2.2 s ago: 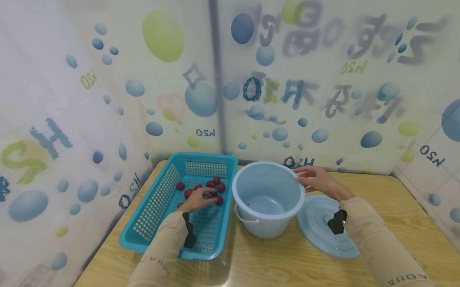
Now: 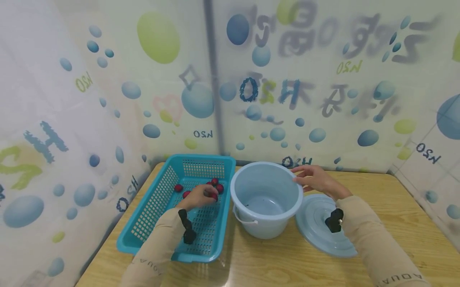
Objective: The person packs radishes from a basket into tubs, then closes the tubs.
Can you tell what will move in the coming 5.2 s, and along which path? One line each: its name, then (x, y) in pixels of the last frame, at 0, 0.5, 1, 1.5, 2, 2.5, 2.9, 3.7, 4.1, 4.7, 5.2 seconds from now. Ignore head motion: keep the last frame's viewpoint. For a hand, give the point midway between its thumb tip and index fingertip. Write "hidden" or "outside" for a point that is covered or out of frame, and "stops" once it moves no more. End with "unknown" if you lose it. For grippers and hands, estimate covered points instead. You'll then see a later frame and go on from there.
red radish: (213, 195) (218, 189) (218, 169) (250, 169) (262, 177) (264, 184) (250, 206) stops
left hand: (212, 198) (216, 190) (218, 170) (250, 169) (261, 178) (264, 184) (265, 180) (235, 161) (217, 164) (211, 180) (210, 187)

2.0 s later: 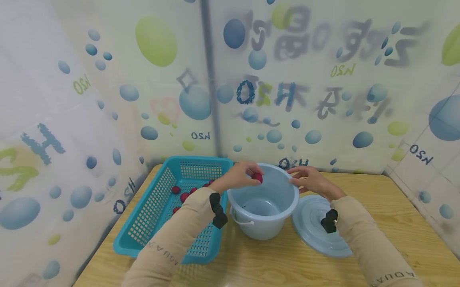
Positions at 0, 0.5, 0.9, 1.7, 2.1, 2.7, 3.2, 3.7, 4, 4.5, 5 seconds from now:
red radish: (257, 178) (260, 184) (246, 207) stops
left hand: (258, 179) (261, 186) (261, 181) (232, 162) (214, 165) (208, 181) (208, 189) (207, 191) stops

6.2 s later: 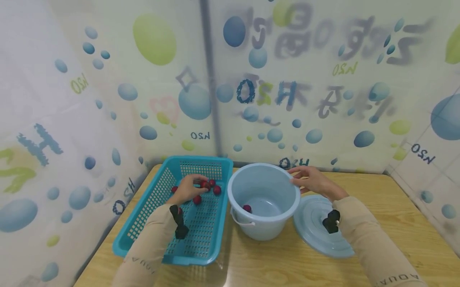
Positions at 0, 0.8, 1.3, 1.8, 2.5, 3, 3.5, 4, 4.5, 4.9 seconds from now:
red radish: (205, 185) (214, 182) (222, 177) (236, 174) (252, 174) (272, 205) stops
left hand: (205, 186) (214, 182) (221, 177) (235, 174) (252, 175) (258, 176) (250, 172) (226, 168) (208, 177) (201, 184)

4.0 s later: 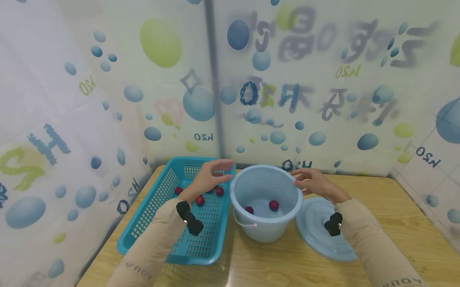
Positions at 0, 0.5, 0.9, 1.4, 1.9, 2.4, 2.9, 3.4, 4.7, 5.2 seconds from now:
red radish: (200, 201) (200, 201) (200, 201) (200, 201) (200, 200) (200, 199) (200, 201) (200, 201) (200, 198) (201, 190)
left hand: (228, 169) (210, 178) (204, 185) (199, 193) (199, 196) (198, 198) (197, 199) (196, 201) (199, 198) (202, 190)

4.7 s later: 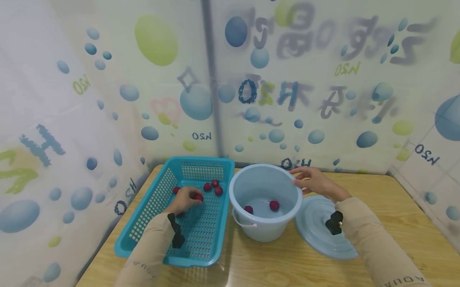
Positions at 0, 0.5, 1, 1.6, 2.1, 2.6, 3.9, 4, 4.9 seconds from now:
red radish: (198, 198) (200, 190) (210, 189) (219, 183) (233, 180) (245, 176) (257, 200) stops
left hand: (198, 198) (201, 190) (212, 188) (220, 182) (234, 180) (246, 176) (252, 178) (251, 176) (212, 178)

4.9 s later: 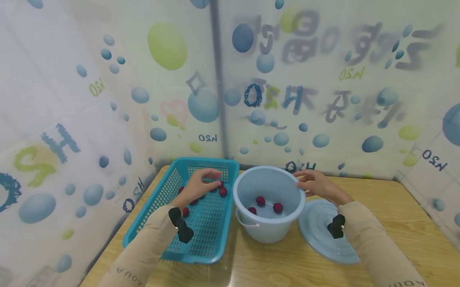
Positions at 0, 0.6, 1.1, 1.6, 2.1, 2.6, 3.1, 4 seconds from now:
red radish: (193, 203) (193, 203) (193, 203) (193, 197) (193, 196) (193, 196) (190, 189) (212, 178)
left hand: (217, 178) (195, 185) (189, 193) (190, 196) (191, 197) (190, 198) (189, 190) (212, 179)

